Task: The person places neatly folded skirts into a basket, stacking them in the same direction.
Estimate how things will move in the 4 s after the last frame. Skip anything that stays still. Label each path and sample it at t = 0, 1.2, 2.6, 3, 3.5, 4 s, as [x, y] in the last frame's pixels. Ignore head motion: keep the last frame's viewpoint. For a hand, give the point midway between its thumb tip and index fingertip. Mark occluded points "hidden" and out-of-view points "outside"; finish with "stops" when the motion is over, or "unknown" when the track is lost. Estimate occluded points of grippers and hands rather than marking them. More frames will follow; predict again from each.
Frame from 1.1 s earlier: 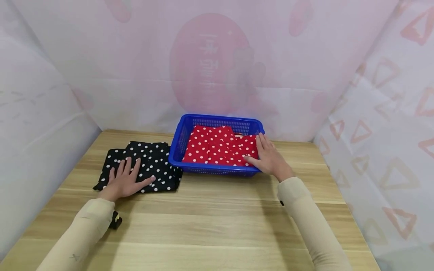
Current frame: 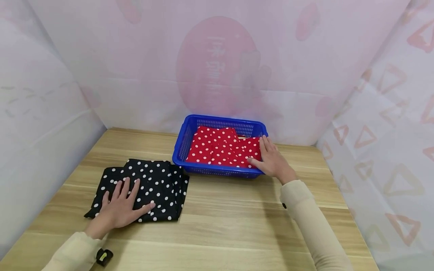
folded black polka-dot skirt: [141, 190] [180, 215] [203, 215] [203, 215] [206, 218] [207, 223]
left hand: [141, 191] [180, 214] [155, 197] [159, 202] [165, 209] [164, 212]

